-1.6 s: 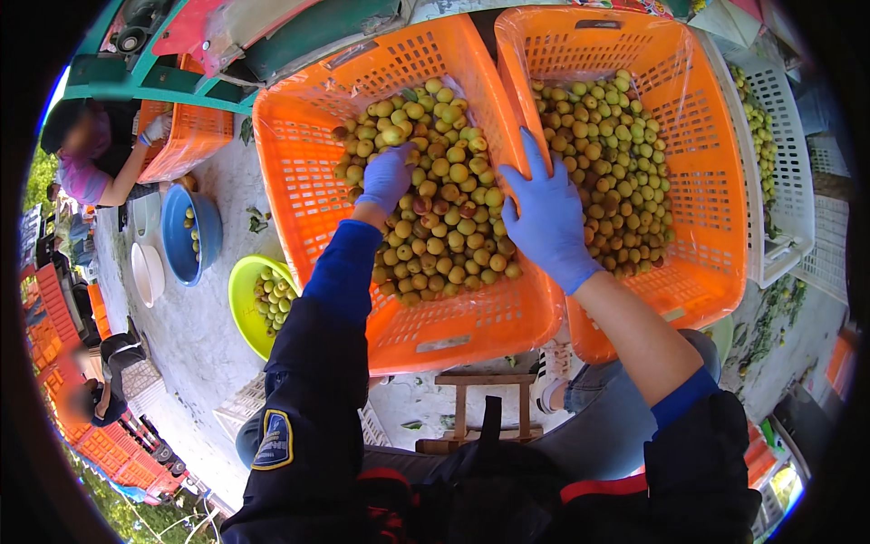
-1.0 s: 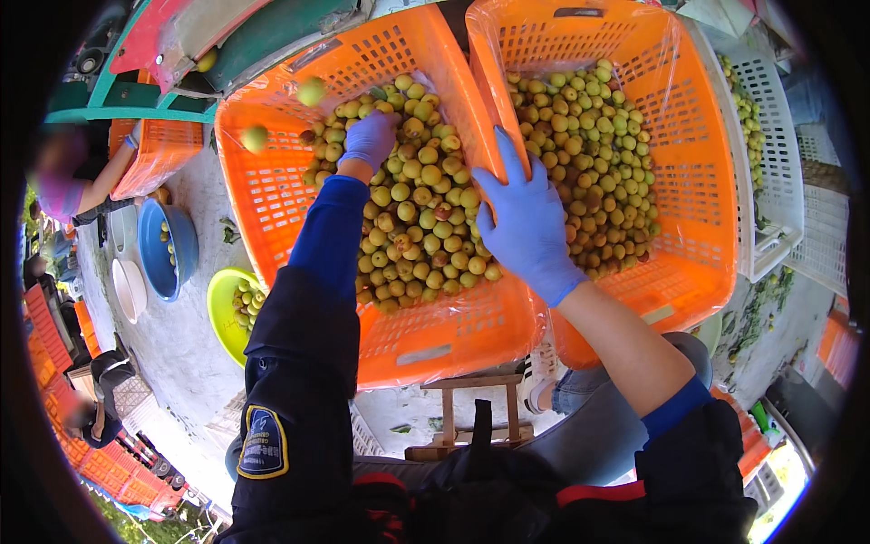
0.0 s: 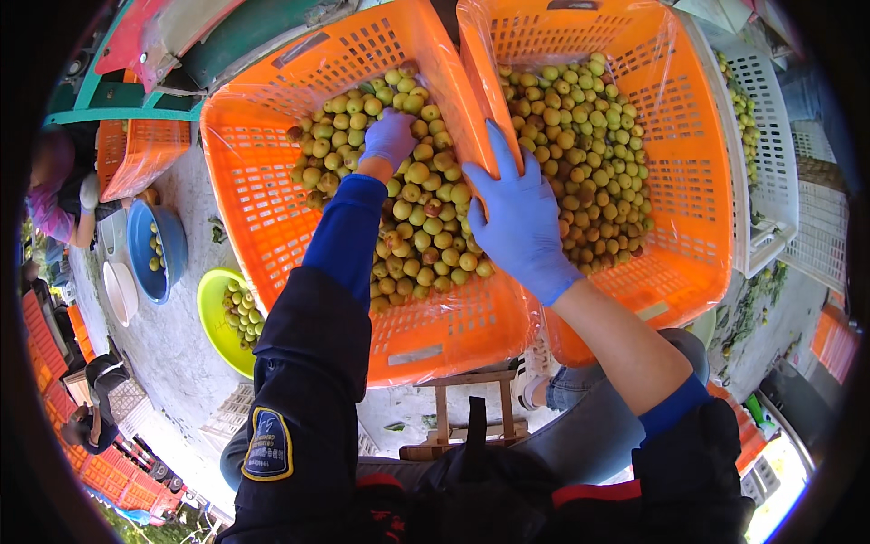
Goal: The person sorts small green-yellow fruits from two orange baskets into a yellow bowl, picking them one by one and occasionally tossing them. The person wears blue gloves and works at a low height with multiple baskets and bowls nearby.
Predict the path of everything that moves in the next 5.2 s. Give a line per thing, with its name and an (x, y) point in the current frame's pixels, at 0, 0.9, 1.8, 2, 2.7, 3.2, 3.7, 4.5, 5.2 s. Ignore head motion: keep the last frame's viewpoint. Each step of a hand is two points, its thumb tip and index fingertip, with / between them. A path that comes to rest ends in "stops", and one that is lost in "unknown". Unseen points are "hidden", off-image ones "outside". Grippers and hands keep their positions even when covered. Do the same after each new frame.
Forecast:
handful of green-yellow fruits: hidden (379, 318) (228, 385) (208, 372) hidden hidden hidden hidden hidden
left hand: (415, 141)/(412, 121) (401, 335)/(380, 303) (203, 370)/(216, 355) (193, 368)/(179, 357) (402, 253)/(402, 237) (430, 191)/(424, 179) (387, 163)/(385, 153) (213, 317)/(208, 314) (356, 356)/(325, 335)
right hand: (482, 202)/(476, 168) (382, 323)/(372, 303) (450, 267)/(450, 243) (445, 258)/(442, 233) (521, 263)/(519, 209) (538, 299)/(535, 250) (513, 306)/(517, 259) (462, 319)/(464, 284) (458, 296)/(457, 274)

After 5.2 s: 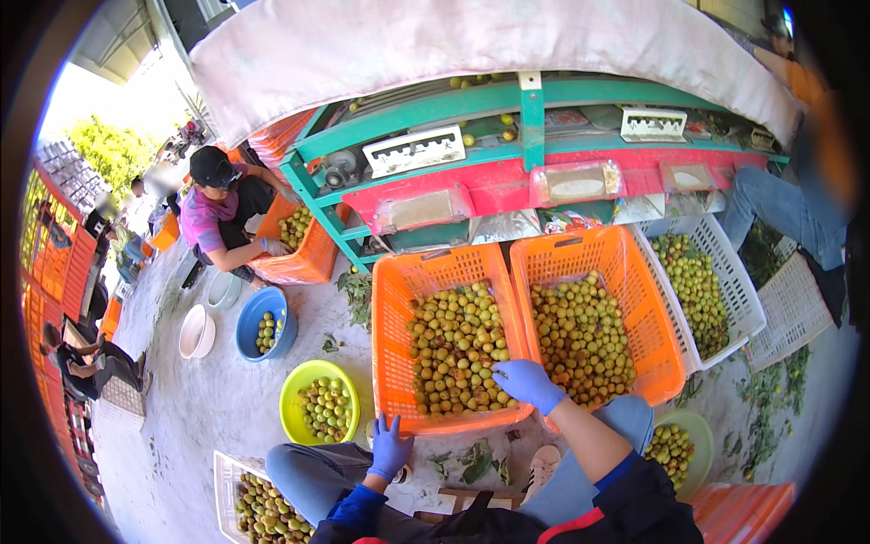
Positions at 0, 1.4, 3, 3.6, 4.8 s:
left hand: (413, 437)/(398, 416) (459, 436)/(448, 420) (394, 374)/(384, 370) stops
right hand: (496, 376)/(497, 372) (499, 445)/(495, 432) (495, 445)/(490, 433) (489, 328)/(487, 320) (476, 349)/(473, 348)

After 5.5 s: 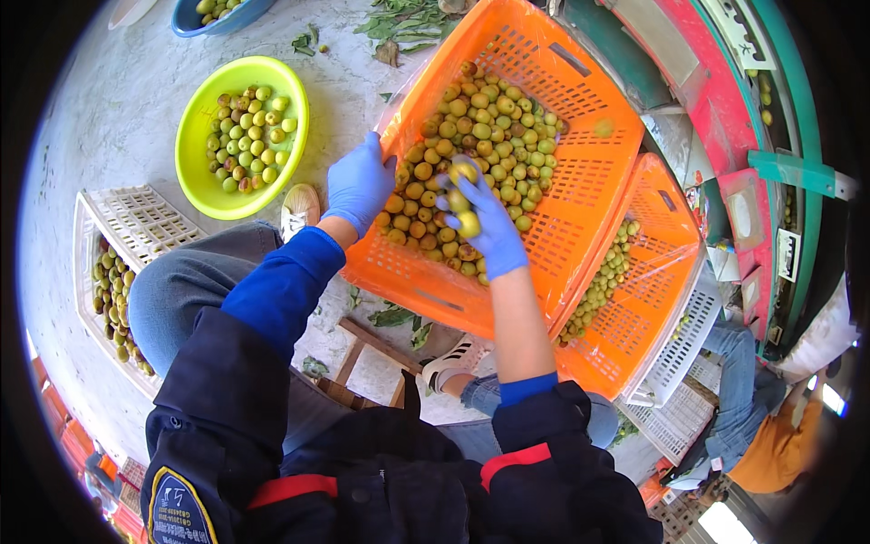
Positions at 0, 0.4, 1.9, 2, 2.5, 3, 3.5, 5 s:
handful of green-yellow fruits: (464, 199) (275, 138) hidden hidden hidden hidden hidden hidden
handful of green-yellow fruits: hidden hidden hidden hidden (532, 176) (532, 180) (498, 208) hidden
right hand: (459, 176)/(452, 159) (279, 105)/(287, 88) (447, 205)/(461, 196) (458, 199)/(466, 199) (521, 179)/(528, 164) (522, 184)/(528, 170) (488, 217)/(489, 205) (419, 203)/(395, 193)

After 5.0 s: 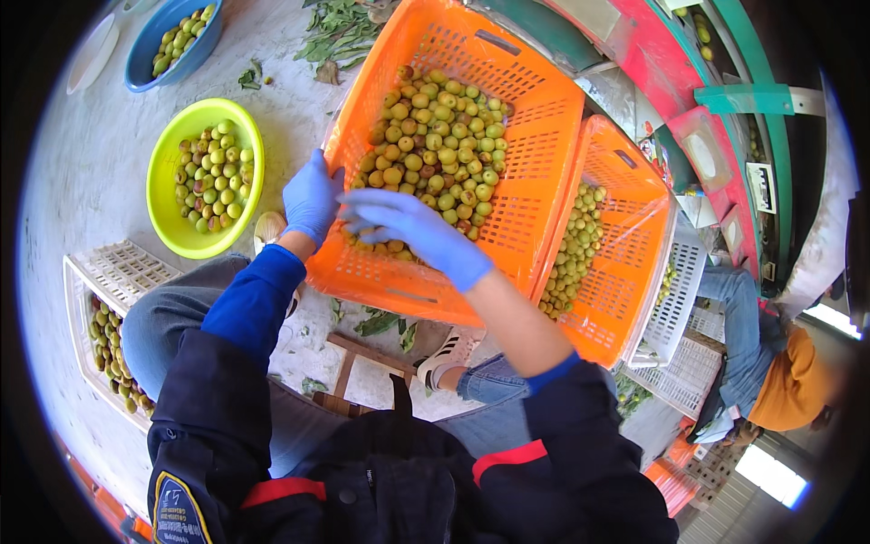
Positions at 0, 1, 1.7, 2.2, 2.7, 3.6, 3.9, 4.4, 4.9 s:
orange plastic basket: (598, 245) (598, 245) (628, 270) (626, 273) (627, 279) (618, 281) (620, 282) (622, 277) (625, 274)
left hand: (341, 170)/(323, 162) (525, 245)/(507, 192) (534, 231)/(519, 195) stops
right hand: (365, 207)/(344, 203) (550, 326)/(548, 322) (547, 245)/(561, 226) (489, 286)/(497, 251) (509, 267)/(511, 245) (560, 272)/(568, 248) (558, 269)/(566, 248) (546, 251)/(551, 246) (542, 240)/(543, 242)

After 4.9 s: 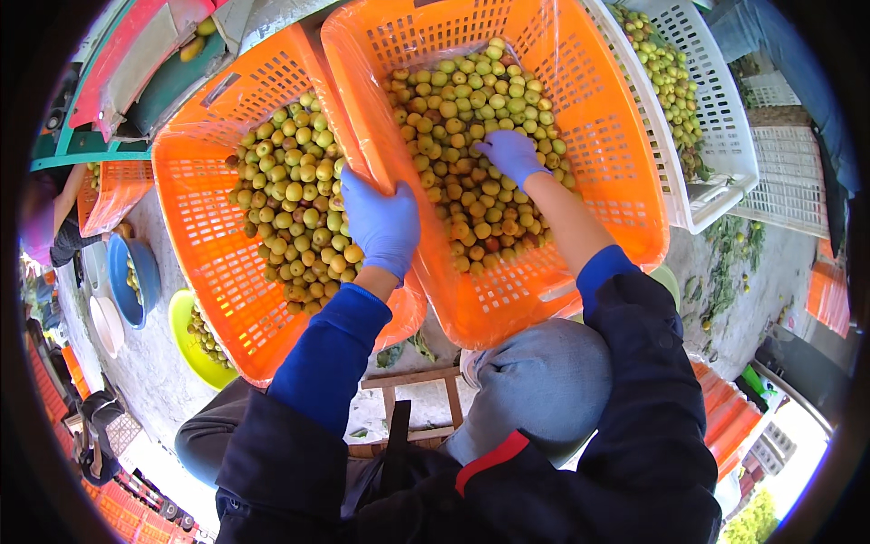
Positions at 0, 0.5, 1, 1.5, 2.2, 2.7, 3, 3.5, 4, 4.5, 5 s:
right hand: (485, 154)/(491, 152) (451, 201)/(437, 164) (509, 106)/(507, 82) (466, 243)/(456, 212) (485, 226)/(483, 221) (539, 170)/(537, 144) (537, 197)/(543, 158) (502, 236)/(493, 210) (443, 208)/(424, 185) (461, 170)/(447, 149) (478, 139)/(469, 135)

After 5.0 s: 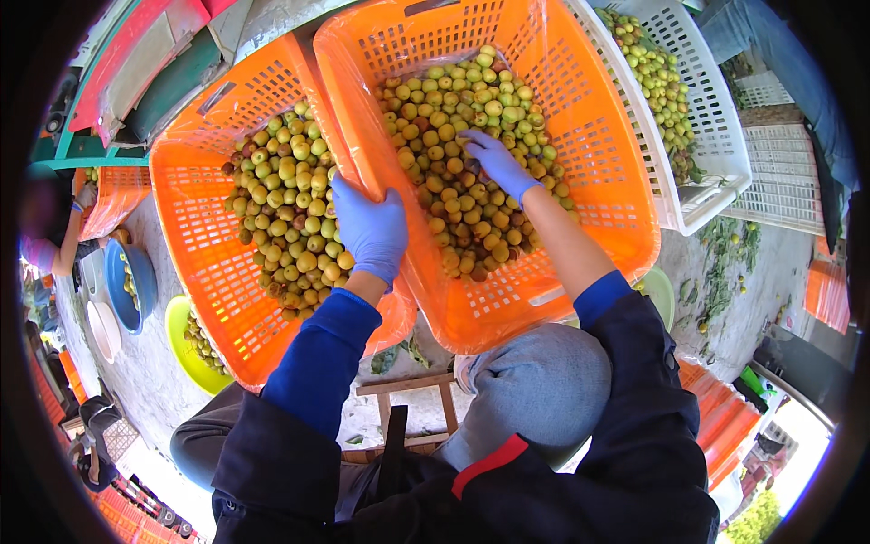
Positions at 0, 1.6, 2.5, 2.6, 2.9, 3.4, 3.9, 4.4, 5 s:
orange plastic basket: (485, 159) (459, 142) (479, 155) (480, 156) (485, 159) (483, 165) (376, 229) stops
handful of green and reddish fruits: hidden hidden hidden hidden hidden hidden (656, 187) (206, 487) hidden
left hand: (388, 189)/(354, 182) (392, 195)/(344, 179) (392, 192)/(346, 176) (392, 193)/(346, 176) (392, 191)/(347, 175) (391, 193)/(348, 179) (385, 228)/(343, 209) (347, 386)/(342, 370) (405, 358)/(403, 340)
right hand: (468, 146)/(459, 143) (464, 114)/(447, 104) (501, 134)/(497, 139) (499, 137)/(494, 143) (492, 191)/(485, 191) (472, 189)/(481, 180) (681, 152)/(643, 135) (161, 478)/(178, 467) (206, 499)/(214, 485)

